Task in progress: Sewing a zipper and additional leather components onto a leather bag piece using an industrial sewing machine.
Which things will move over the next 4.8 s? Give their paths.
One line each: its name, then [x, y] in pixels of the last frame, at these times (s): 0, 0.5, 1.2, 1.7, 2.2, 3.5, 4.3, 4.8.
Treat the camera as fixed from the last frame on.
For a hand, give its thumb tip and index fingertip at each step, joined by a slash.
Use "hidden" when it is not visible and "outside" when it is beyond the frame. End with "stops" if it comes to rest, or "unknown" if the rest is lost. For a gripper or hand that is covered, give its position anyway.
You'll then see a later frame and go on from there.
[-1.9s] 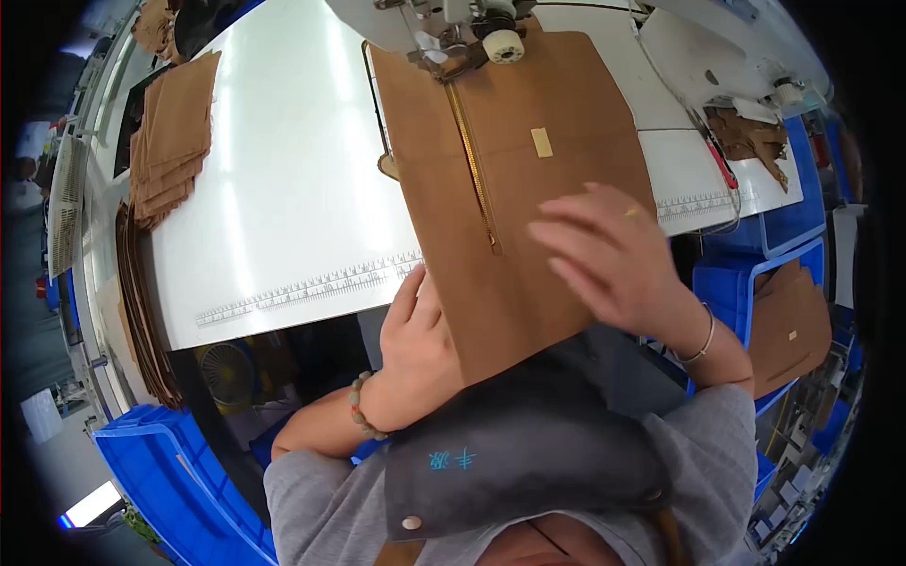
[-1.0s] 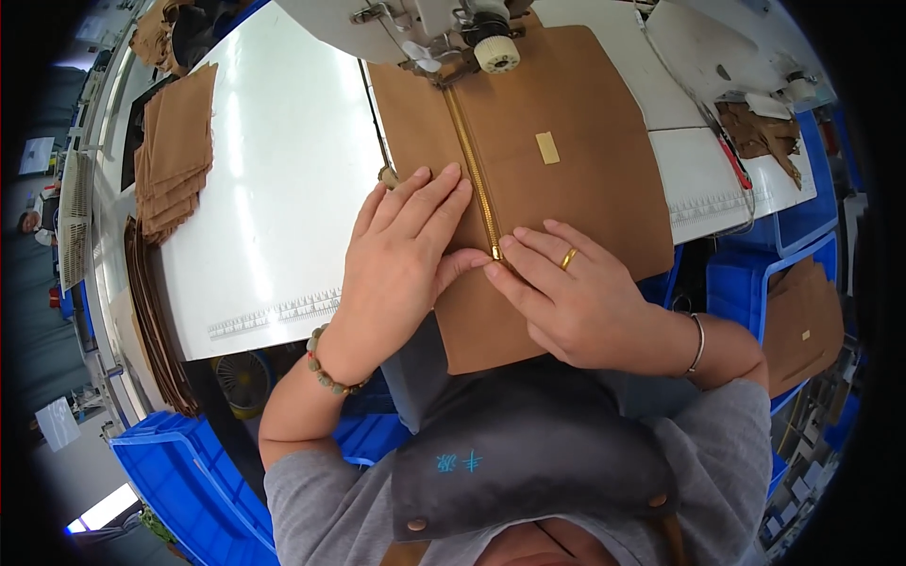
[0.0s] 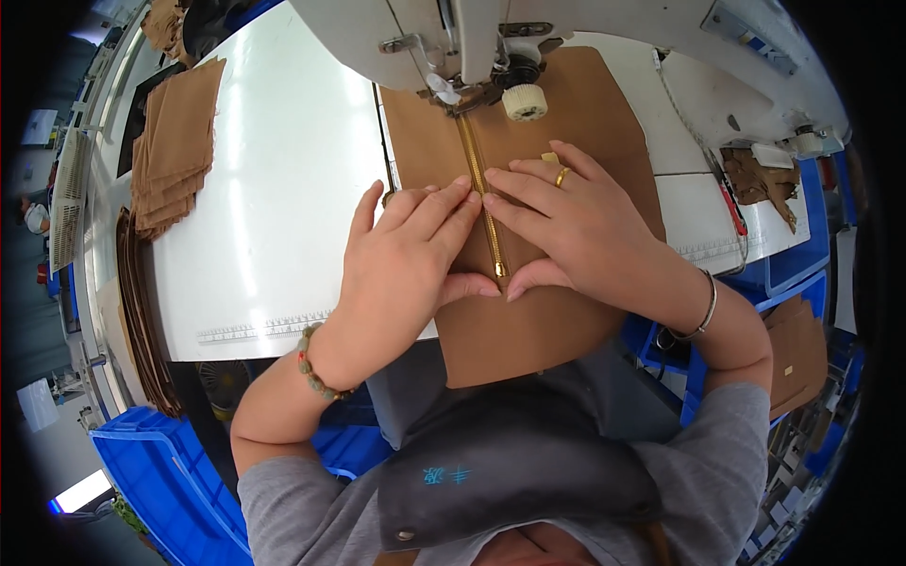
brown bag panel with gold zipper: [521, 212] [509, 182] [510, 171] [512, 171] [508, 148] [496, 110] [497, 103] [497, 101]
left hand: [480, 290]/[472, 195] [471, 224]/[454, 136] [469, 210]/[448, 136] [478, 262]/[464, 189] [474, 228]/[459, 157] [473, 216]/[458, 148] [472, 192]/[449, 130] [476, 191]/[450, 133]
right hand: [514, 289]/[497, 197] [493, 225]/[478, 139] [491, 208]/[478, 140] [503, 236]/[487, 184] [503, 228]/[487, 164] [492, 195]/[482, 144] [487, 182]/[479, 134] [491, 185]/[489, 141]

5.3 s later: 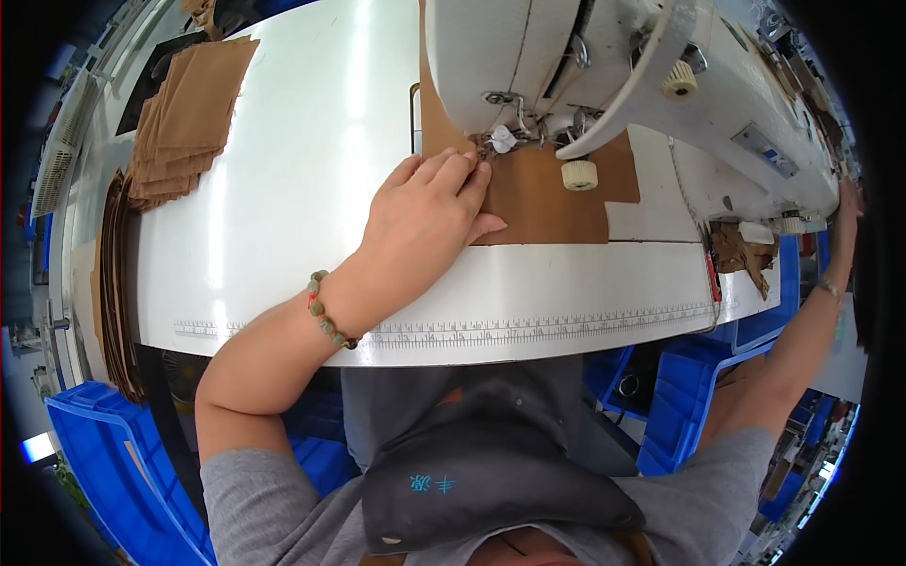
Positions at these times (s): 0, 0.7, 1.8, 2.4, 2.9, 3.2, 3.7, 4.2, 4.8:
brown bag panel with gold zipper: [527, 163] [528, 169] [551, 218] [552, 232] [549, 227] [546, 224] [552, 216] [555, 218] [551, 210]
left hand: [492, 225]/[484, 167] [492, 219]/[481, 166] [526, 326]/[524, 257] [484, 266]/[476, 183] [482, 260]/[470, 179] [481, 254]/[468, 174] [480, 249]/[468, 168] [483, 252]/[469, 170] [475, 237]/[469, 164]

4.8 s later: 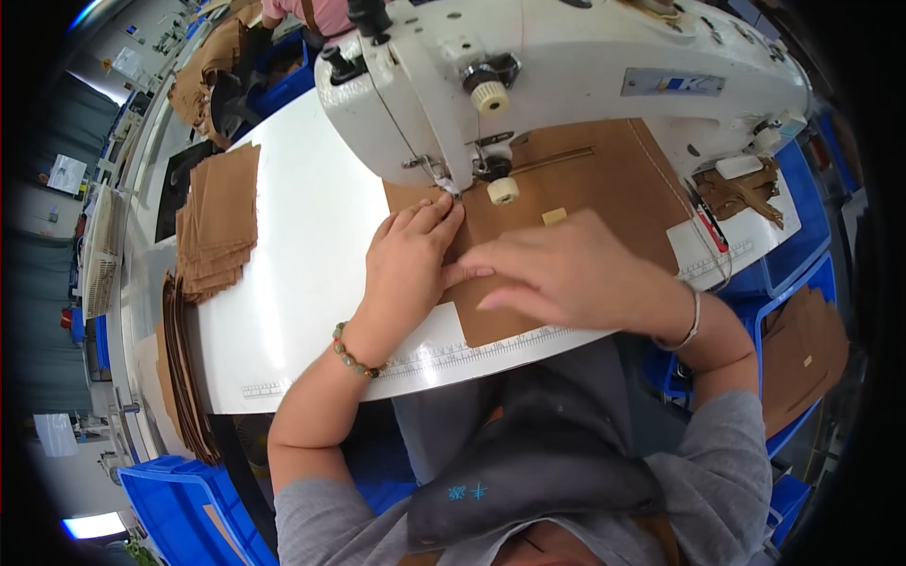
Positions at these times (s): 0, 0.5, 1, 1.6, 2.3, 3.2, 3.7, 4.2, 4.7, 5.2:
brown bag panel with gold zipper: [535, 224] [564, 201] [559, 203] [546, 222] [536, 310] [524, 317] [514, 315] [521, 317] [536, 319] [824, 339]
red-handled thread snips: [711, 226] [711, 226] [711, 226] [711, 226] hidden [618, 228] [507, 220] [621, 181] [717, 236] [717, 236]
left hand: [477, 266]/[454, 207] [457, 237]/[459, 209] [470, 257]/[471, 216] [496, 338]/[480, 296] [483, 428]/[465, 380] [490, 369]/[457, 332] [483, 365]/[462, 340] [474, 367]/[464, 343] [451, 368]/[437, 338] [427, 366]/[402, 335]
right hand: [491, 309]/[476, 260] [336, 291]/[394, 138] [380, 332]/[390, 273] [433, 358]/[401, 310] [713, 209]/[711, 187] [627, 241]/[624, 215] [522, 229]/[522, 213] [626, 196]/[625, 178] [547, 283]/[575, 259] [842, 370]/[840, 377]

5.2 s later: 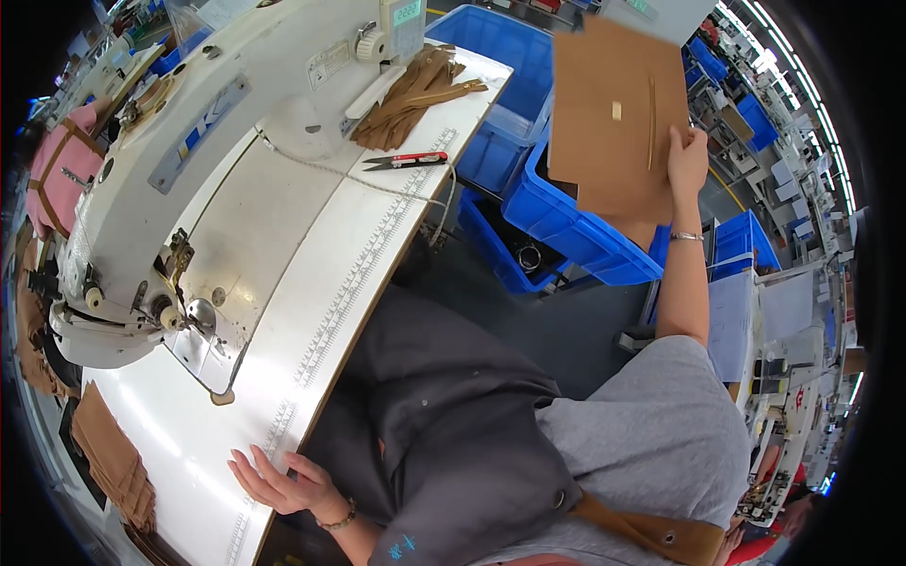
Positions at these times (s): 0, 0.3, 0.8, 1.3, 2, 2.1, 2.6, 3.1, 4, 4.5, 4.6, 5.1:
brown bag panel with gold zipper: [620, 120] [615, 155] [608, 140] stops
brown zipper with gold teeth: [432, 98] [432, 98] [427, 101] [432, 98] [353, 313] [347, 346] [323, 372] [319, 365] [327, 366] [324, 369] [326, 367] [342, 324]
brown fabric lining piece: [109, 439] [109, 439] [109, 439] [109, 439] [109, 439] [109, 439] [109, 439] [109, 439] [108, 436] [104, 435] [102, 447] [245, 391]
left hand: [281, 456]/[246, 448] [278, 453]/[248, 443] [282, 449]/[255, 439] [285, 448]/[260, 436] [251, 370]/[233, 341] [245, 340]/[230, 303] [203, 374]/[189, 341] [188, 350]/[180, 330] [117, 445]/[124, 449] [94, 445]/[94, 460] [105, 431]/[101, 437] [296, 438]/[266, 411]
right hand: [669, 121]/[675, 126] [606, 169]/[629, 145] [460, 99]/[449, 89] [452, 67]/[437, 56] [289, 317]/[268, 323] [283, 341]/[261, 349] [278, 374]/[260, 374] [253, 360]/[245, 361] [276, 353]/[264, 357] [264, 362]/[265, 358] [261, 366]/[258, 362] [273, 324]/[256, 331]

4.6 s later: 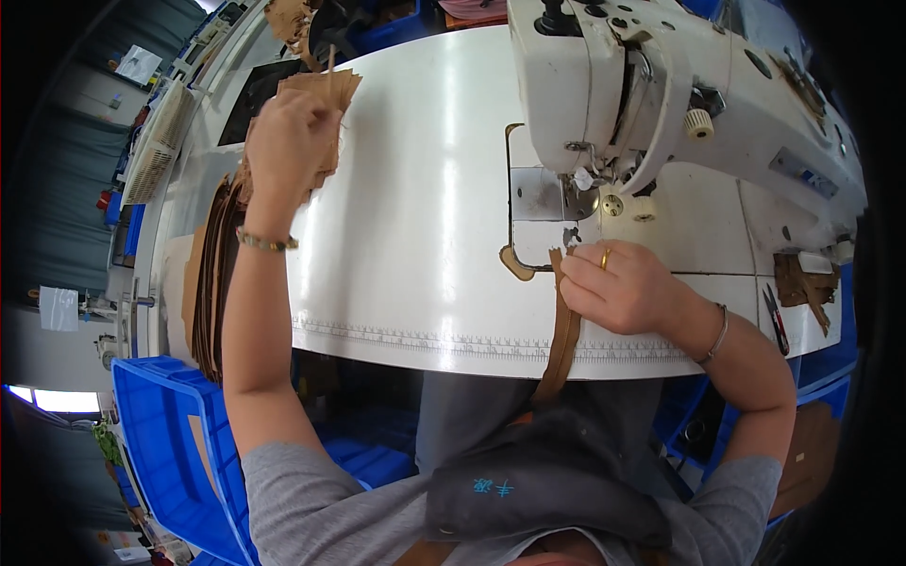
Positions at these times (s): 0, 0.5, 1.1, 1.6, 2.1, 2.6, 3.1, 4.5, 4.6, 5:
brown zipper with gold teeth: [565, 325] [606, 316] [605, 303] [606, 301] [610, 310] [618, 305] [627, 285] [598, 406] [602, 417] [579, 289]
brown fabric lining piece: [309, 125] [548, 292] [562, 304] [560, 298] [570, 307] [587, 302] [599, 289] stops
left hand: [330, 118]/[317, 117] [532, 372]/[536, 322] [523, 257]/[532, 237] [523, 270]/[536, 255] [537, 282]/[559, 239] [549, 278]/[560, 220] [557, 259]/[562, 202] [567, 284]/[568, 207] [566, 289]/[568, 210] [566, 303]/[566, 219]
right hand: [572, 288]/[579, 286] [614, 277]/[597, 261] [582, 280]/[574, 237] [576, 281]/[566, 236] [588, 252]/[569, 230] [597, 245]/[585, 227] [602, 226]/[585, 207] [594, 403]/[575, 368] [597, 400]/[580, 365] [589, 271]/[587, 256]

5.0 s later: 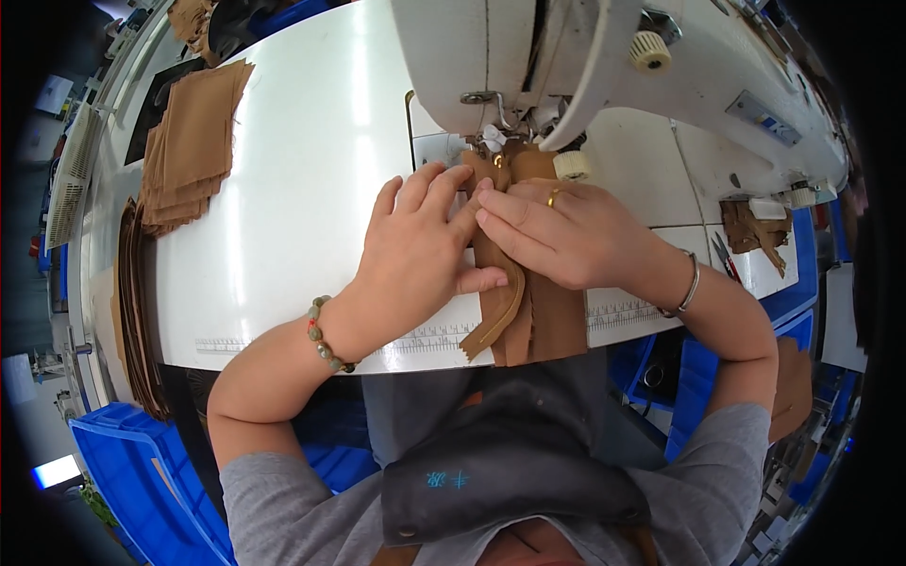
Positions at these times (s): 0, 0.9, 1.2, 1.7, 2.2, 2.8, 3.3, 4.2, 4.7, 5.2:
left hand: [495, 277]/[482, 186] [476, 277]/[473, 178] [467, 278]/[479, 194] [471, 268]/[478, 193] [487, 265]/[474, 182] [493, 273]/[475, 182] [504, 272]/[480, 183] [491, 257]/[491, 183] [480, 306]/[509, 263] [484, 334]/[508, 291]
right hand: [515, 241]/[511, 225] [520, 238]/[500, 219] [517, 225]/[512, 211] [508, 234]/[509, 208] [506, 242]/[497, 196] [511, 252]/[499, 199] [510, 248]/[503, 200] [524, 241]/[518, 200] [524, 362]/[518, 351] [527, 361]/[514, 354]

